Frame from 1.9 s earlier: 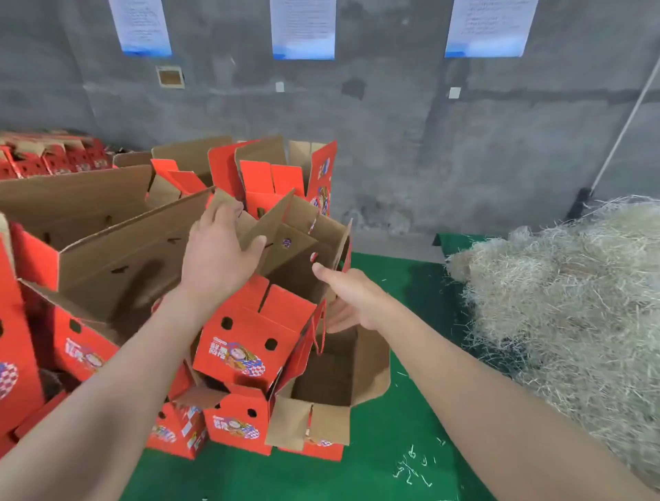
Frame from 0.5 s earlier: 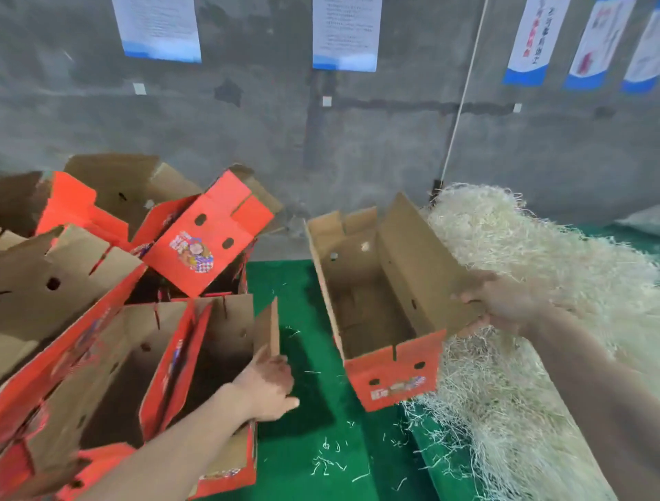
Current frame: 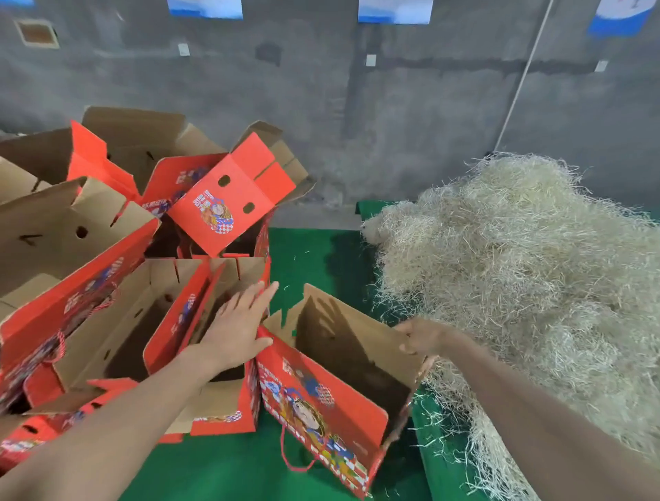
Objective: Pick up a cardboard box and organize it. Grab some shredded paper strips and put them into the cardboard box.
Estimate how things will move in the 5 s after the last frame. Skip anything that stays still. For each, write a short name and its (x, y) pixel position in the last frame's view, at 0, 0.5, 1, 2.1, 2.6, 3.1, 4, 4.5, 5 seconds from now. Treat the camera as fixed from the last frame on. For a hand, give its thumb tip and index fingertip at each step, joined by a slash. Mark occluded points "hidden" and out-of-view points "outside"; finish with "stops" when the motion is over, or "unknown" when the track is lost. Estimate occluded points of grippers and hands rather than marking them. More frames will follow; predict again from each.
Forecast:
red cardboard fruit box with rope handle: (335, 387) (340, 390) (344, 409) (357, 383) stops
bunch of shredded paper strips: hidden hidden hidden (538, 290) (484, 290) (480, 282) (472, 265) (462, 283) (466, 263)
left hand: (272, 337)/(274, 281) (329, 358)/(310, 366) (325, 397)/(310, 381) (601, 342)/(514, 296) (500, 294)/(451, 274) (482, 275)/(481, 269) (467, 241)/(460, 238) (463, 245)/(452, 238) (478, 234)/(445, 232)
right hand: (404, 349)/(384, 342) (364, 338)/(377, 353) (367, 398)/(406, 410) (544, 299)/(536, 277) (579, 271)/(569, 253) (556, 309)/(536, 280) (489, 309)/(471, 287) (532, 346)/(524, 324) (498, 310)/(497, 303)

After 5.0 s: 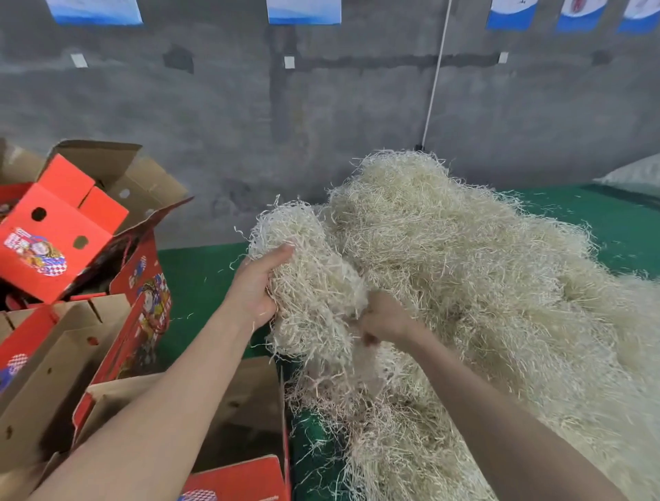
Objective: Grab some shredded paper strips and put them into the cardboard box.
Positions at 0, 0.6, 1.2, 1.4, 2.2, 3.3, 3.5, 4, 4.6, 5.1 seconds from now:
bunch of shredded paper strips: (307, 279) (316, 278) (296, 267) (312, 254) (295, 262) (318, 282) (311, 275) (306, 267) (291, 242) (326, 283)
left hand: (295, 249)/(287, 246) (327, 272)/(327, 267) (292, 247)/(297, 241) (345, 267)/(338, 266) (319, 257)/(329, 253) (306, 347)/(302, 343) (306, 317)/(297, 308) (328, 306)/(310, 297) (319, 273)/(321, 263) (317, 326)/(312, 323)
right hand: (350, 324)/(352, 315) (347, 292)/(336, 280) (360, 274)/(362, 254) (336, 284)/(334, 288) (334, 327)/(334, 318) (370, 306)/(359, 265) (353, 336)/(351, 288) (357, 324)/(344, 310) (334, 315)/(352, 254) (367, 314)/(362, 294)

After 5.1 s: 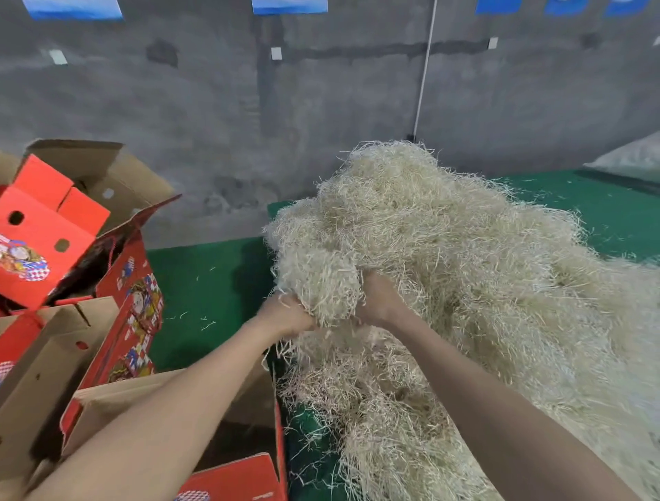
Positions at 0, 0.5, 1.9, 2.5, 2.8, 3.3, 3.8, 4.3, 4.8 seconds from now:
bunch of shredded paper strips: (318, 279) (269, 258) (278, 251) (264, 245) (230, 242) (315, 278) (242, 266) (219, 220) (91, 259)
left hand: (310, 322)/(305, 320) (306, 266)/(313, 258) (298, 259)/(310, 257) (291, 240)/(305, 245) (258, 244)/(264, 241) (339, 329)/(312, 306) (244, 296)/(233, 287) (207, 267)/(195, 244) (76, 298)/(56, 310)
right hand: (361, 308)/(355, 289) (385, 349)/(388, 353) (367, 318)/(366, 306) (335, 304)/(335, 313) (382, 344)/(381, 351) (364, 290)/(361, 304) (408, 337)/(396, 331) (272, 264)/(261, 276) (169, 278)/(139, 288)

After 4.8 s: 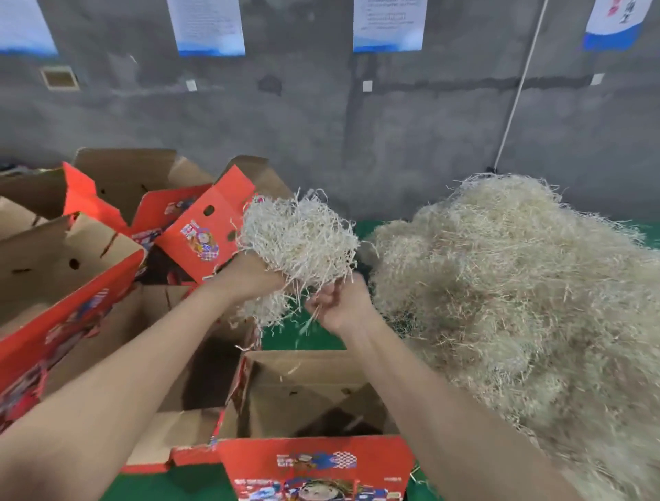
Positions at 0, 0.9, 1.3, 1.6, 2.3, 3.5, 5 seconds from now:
bunch of shredded paper strips: (294, 248) (305, 264) (387, 291) (322, 251) (348, 351) (309, 367) (317, 392)
left hand: (277, 277)/(268, 283) (332, 270)/(331, 265) (389, 326)/(369, 313) (332, 271)/(331, 272) (340, 369)/(330, 352) (303, 346)/(290, 341) (276, 372)/(266, 359)
right hand: (338, 272)/(330, 275) (384, 293)/(394, 271) (417, 306)/(414, 283) (458, 330)/(466, 335) (358, 349)/(356, 315) (323, 376)/(317, 324) (367, 372)/(368, 357)

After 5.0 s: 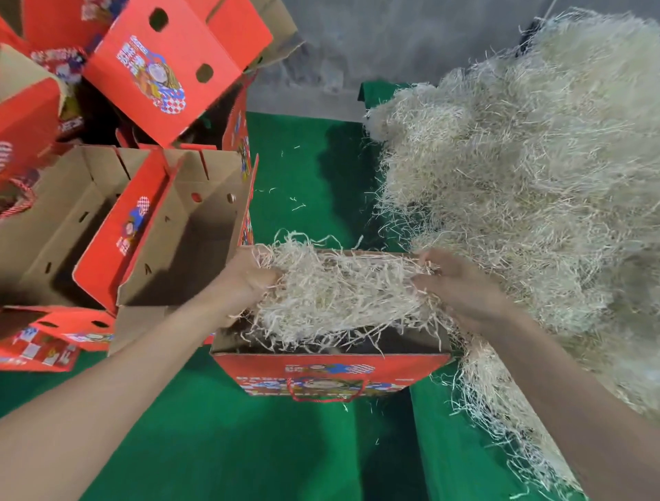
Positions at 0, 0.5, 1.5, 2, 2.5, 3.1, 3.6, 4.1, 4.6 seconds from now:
bunch of shredded paper strips: (335, 296) (332, 298) (335, 300) (326, 303) (333, 305) (331, 306) (329, 306) (332, 311) (328, 305)
left hand: (282, 271)/(267, 252) (302, 294)/(282, 257) (327, 306)/(311, 273) (329, 316)/(319, 289) (301, 292)/(282, 269) (286, 299)/(293, 265) (306, 293)/(282, 269) (332, 309)/(299, 275) (306, 310)/(307, 280)
right hand: (403, 282)/(403, 262) (373, 291)/(388, 252) (388, 306)/(378, 265) (373, 299)/(367, 239) (378, 293)/(378, 255) (377, 308)/(389, 275) (358, 305)/(373, 262) (348, 315)/(344, 301) (347, 294)/(372, 268)

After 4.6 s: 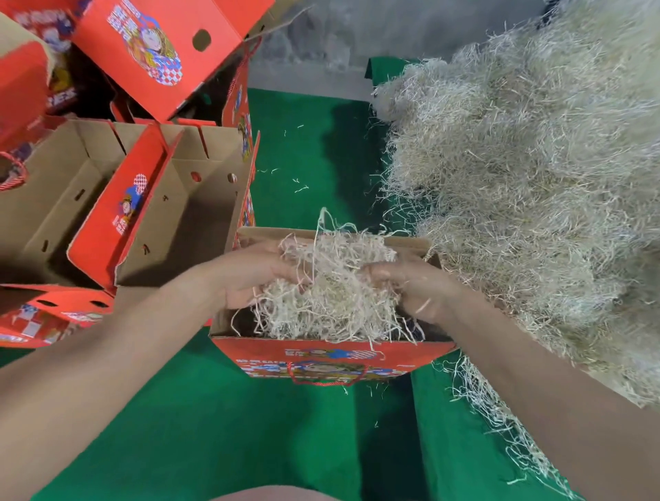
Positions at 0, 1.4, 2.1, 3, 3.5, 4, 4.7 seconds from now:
bunch of shredded paper strips: (330, 289) (330, 337) (324, 327) (325, 340) (321, 341) (321, 336) (322, 331)
left hand: (308, 294)/(309, 263) (297, 312)/(285, 309) (272, 342)/(274, 343) (297, 312)/(300, 315) (295, 323)/(308, 316) (279, 348)/(276, 343) (307, 312)/(287, 314)
right hand: (350, 278)/(377, 252) (353, 312)/(357, 317) (358, 347)/(358, 343) (330, 333)/(314, 330) (334, 330)/(316, 315) (347, 343)/(323, 335) (350, 266)/(348, 267)

